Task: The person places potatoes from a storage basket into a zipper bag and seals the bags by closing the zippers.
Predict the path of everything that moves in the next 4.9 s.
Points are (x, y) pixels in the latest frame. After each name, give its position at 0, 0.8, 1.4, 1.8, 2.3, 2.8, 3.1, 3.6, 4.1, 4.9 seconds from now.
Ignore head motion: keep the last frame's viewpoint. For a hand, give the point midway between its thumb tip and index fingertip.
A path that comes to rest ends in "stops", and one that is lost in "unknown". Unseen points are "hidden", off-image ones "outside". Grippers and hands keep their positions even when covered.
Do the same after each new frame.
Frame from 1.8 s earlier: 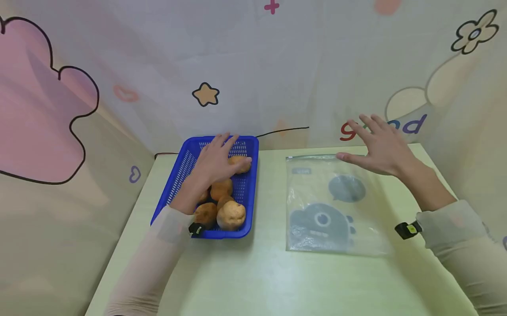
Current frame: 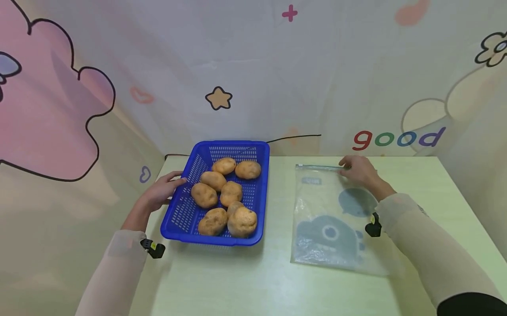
translucent zipper bag: (342, 219) (345, 212) (324, 190) (309, 196) (295, 203) (296, 204) (295, 204) (295, 196) (299, 194) (304, 198)
right hand: (336, 168) (339, 162) (326, 146) (301, 152) (283, 163) (281, 164) (281, 163) (297, 161) (313, 158) (303, 163)

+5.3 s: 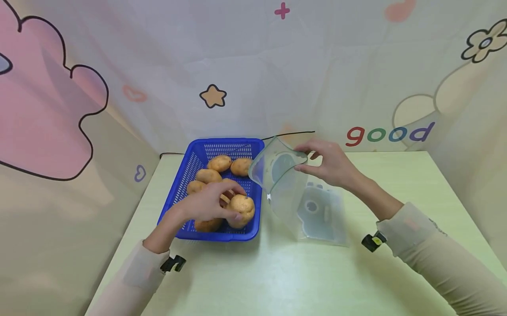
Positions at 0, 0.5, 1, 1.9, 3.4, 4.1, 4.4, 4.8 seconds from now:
large knobby potato: (241, 211) (266, 162) (279, 180) (304, 195) (303, 194) (308, 196) stops
oval brown potato: (242, 167) hidden hidden (244, 167) (274, 157) (287, 189) stops
left hand: (247, 202) (269, 159) (278, 156) (251, 155) (276, 155) (248, 184) (240, 201) (241, 205)

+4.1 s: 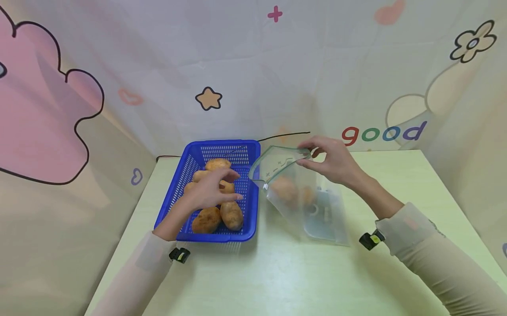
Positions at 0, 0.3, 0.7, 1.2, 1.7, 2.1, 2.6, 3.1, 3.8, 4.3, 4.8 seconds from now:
translucent zipper bag: (299, 195) (298, 195) (299, 195) (299, 195) (300, 195) (300, 195) (299, 195) (299, 195) (303, 195) (304, 194) (305, 184)
oblong dark potato: (231, 215) (232, 215) (232, 215) (240, 169) (272, 166) (281, 166) (280, 166) (280, 166) (286, 166) (296, 175) hidden
round potato: (226, 189) (226, 189) (226, 189) (226, 189) (226, 189) (226, 189) (226, 192) (247, 155) (265, 168) (273, 178) (282, 177)
left hand: (244, 185) (237, 202) (238, 206) (243, 166) (271, 157) (250, 166) (235, 185) (253, 155) (261, 167) (264, 173) (270, 164)
right hand: (298, 157) (298, 158) (298, 158) (298, 157) (298, 157) (299, 156) (297, 157) (297, 156) (297, 155) (300, 157) (323, 141)

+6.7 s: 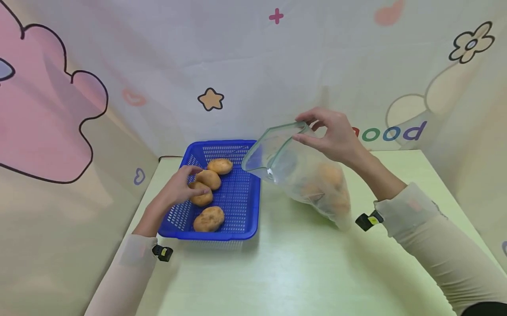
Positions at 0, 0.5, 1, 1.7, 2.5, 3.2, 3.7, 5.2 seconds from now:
plump dimpled potato: (200, 194) (203, 198) (217, 157) (274, 176) (297, 181) (295, 183) hidden hidden
spotted oval potato: (208, 219) (208, 219) (208, 219) (208, 219) (209, 219) (240, 153) (280, 179) (280, 178)
smooth oval potato: (208, 179) (208, 179) (208, 179) (208, 179) (208, 179) (208, 179) (208, 179) (222, 153)
left hand: (211, 178) (209, 188) (221, 156) (258, 148) (221, 208) (247, 150) (256, 145) (227, 153)

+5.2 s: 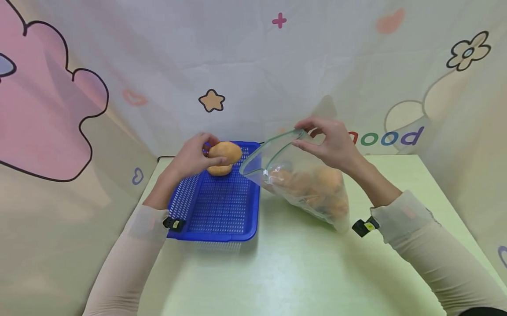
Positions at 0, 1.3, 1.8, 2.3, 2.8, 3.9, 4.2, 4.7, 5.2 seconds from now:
translucent zipper bag: (302, 180) (302, 180) (302, 180) (302, 180) (303, 181) (302, 166) (300, 166) (303, 166) (304, 167)
small golden potato: (219, 169) (220, 168) (222, 162) (256, 147) (271, 167) hidden hidden hidden hidden
left hand: (227, 154) (232, 152) (228, 159) (259, 144) (264, 152) (281, 118) (274, 122) (296, 153) (295, 166)
right hand: (294, 138) (293, 140) (294, 140) (294, 140) (294, 141) (348, 126) (344, 129) (329, 111) (310, 113)

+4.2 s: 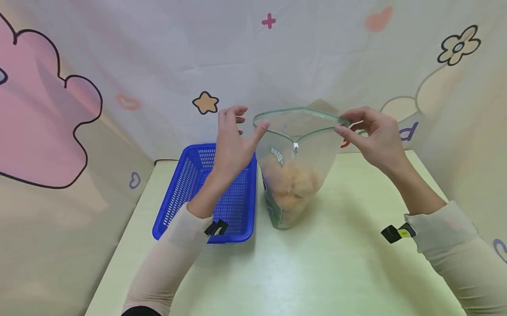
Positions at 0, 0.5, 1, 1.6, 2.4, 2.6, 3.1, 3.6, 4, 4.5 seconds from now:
translucent zipper bag: (293, 165) (296, 165) (297, 166) (304, 169) (318, 172) (320, 175) (315, 175) stops
left hand: (265, 122) (288, 152) (287, 166) (267, 132) (274, 138) (273, 140) (271, 144) (265, 144) (262, 143) (266, 147)
right hand: (335, 128) (320, 110) (302, 112) (359, 124) (340, 124) (289, 136) (275, 143) (322, 142) (360, 144) (374, 143)

